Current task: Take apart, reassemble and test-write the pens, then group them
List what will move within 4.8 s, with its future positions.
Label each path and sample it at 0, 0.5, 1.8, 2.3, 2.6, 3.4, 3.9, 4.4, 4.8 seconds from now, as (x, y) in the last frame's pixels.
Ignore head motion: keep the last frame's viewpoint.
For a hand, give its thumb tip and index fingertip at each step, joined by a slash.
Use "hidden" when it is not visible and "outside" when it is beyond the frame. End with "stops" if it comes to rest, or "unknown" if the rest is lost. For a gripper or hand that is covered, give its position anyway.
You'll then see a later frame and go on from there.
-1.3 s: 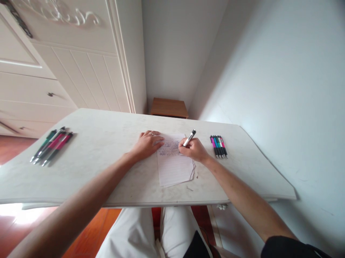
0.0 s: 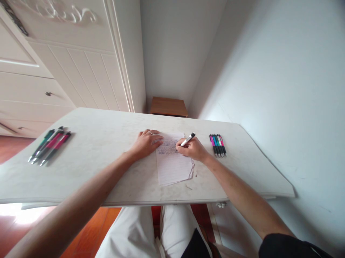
white pen with black grip: (187, 141) (189, 138) (190, 140) (190, 140) (193, 135) (193, 133) (192, 131) (185, 134) (183, 136)
right hand: (178, 149)/(178, 151) (183, 145)/(185, 149) (182, 148)/(183, 151) (182, 148)/(183, 151) (183, 142)/(183, 145) (184, 137)/(182, 137) (187, 135)/(188, 117) (185, 135)/(182, 132) (185, 139)/(184, 141)

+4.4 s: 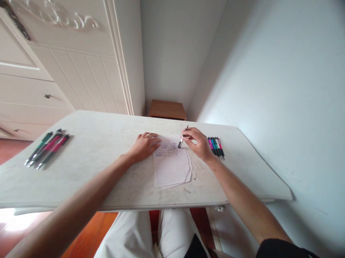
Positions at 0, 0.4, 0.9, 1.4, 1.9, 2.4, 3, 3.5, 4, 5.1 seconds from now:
white pen with black grip: (183, 137) (182, 139) (194, 141) (207, 125) (195, 137) (204, 143) (207, 146) stops
right hand: (184, 138)/(181, 135) (183, 142)/(183, 144) (191, 137)/(190, 137) (210, 126)/(205, 115) (195, 138)/(202, 144) (202, 144)/(203, 142) (204, 141)/(208, 135) (207, 146)/(212, 132) (208, 141)/(217, 133) (207, 145)/(210, 141)

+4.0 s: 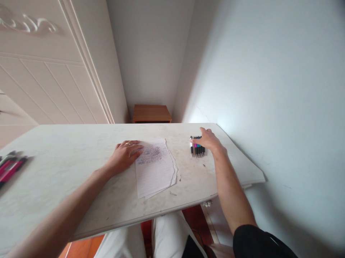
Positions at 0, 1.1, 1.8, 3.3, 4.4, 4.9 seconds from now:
right hand: (191, 140)/(199, 132) (190, 145)/(193, 140) (193, 138)/(192, 135) (189, 140)/(188, 133) (189, 147)/(186, 137) (189, 145)/(188, 133)

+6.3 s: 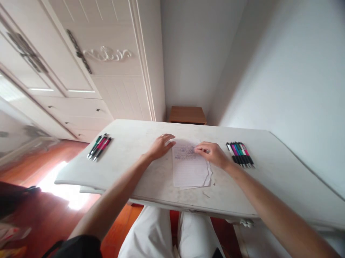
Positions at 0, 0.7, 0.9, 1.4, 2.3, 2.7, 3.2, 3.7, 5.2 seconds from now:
pink pen barrel: (106, 144) (106, 144) (106, 144) (104, 146) (151, 142) (176, 149) (187, 147) (182, 153) (187, 136)
black pen grip section: (98, 156) hidden hidden hidden (137, 138) (177, 136) (194, 137) (196, 144) (204, 137)
left hand: (175, 142)/(177, 138) (122, 144)/(124, 142) (108, 155)/(111, 153) (98, 156)/(96, 158) (133, 136)/(132, 135) (180, 127)/(179, 131) (198, 137)/(195, 136) (193, 146)/(194, 144) (184, 133)/(181, 139)
right hand: (195, 150)/(194, 153) (197, 150)/(196, 154) (197, 151)/(196, 154) (196, 151)/(196, 153) (196, 151)/(195, 154) (196, 150)/(195, 153) (193, 148)/(192, 145) (193, 148)/(193, 141) (213, 132)/(212, 147)

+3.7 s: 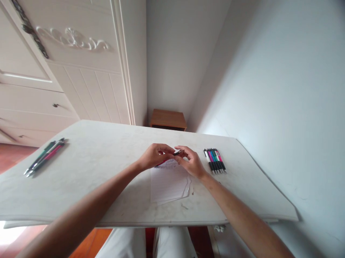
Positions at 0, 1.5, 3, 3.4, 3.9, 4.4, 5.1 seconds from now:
pink pen barrel: (162, 162) (169, 144) stops
black pen grip section: (177, 153) (185, 146) stops
left hand: (174, 156)/(175, 153) (165, 141)/(162, 147) (164, 140)/(161, 148) (165, 140)/(162, 145) (165, 141)/(162, 149) (166, 146)/(164, 145) (164, 140)/(161, 151)
right hand: (174, 157)/(174, 149) (193, 140)/(192, 155) (191, 141)/(192, 154) (190, 141)/(189, 153) stops

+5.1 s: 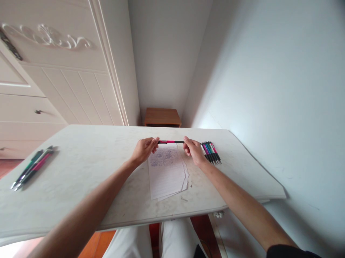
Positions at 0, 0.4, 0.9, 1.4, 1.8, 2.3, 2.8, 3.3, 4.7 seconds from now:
pink pen barrel: (166, 142) (165, 141) (163, 142) (165, 141) (162, 142) (160, 140) (156, 142) (152, 142) (149, 145)
left hand: (159, 138)/(157, 149) (163, 144)/(160, 139) (157, 135)/(155, 150) (162, 142)/(158, 142) (156, 136)/(154, 148) (156, 136)/(153, 143) (152, 140)/(152, 140) (149, 138)/(149, 138) (144, 147)/(144, 146)
right hand: (184, 137)/(185, 148) (184, 137)/(184, 148) (180, 141)/(178, 142) (182, 139)/(181, 142) (180, 142)/(179, 140) (182, 142)/(181, 140) (184, 143)/(183, 141) stops

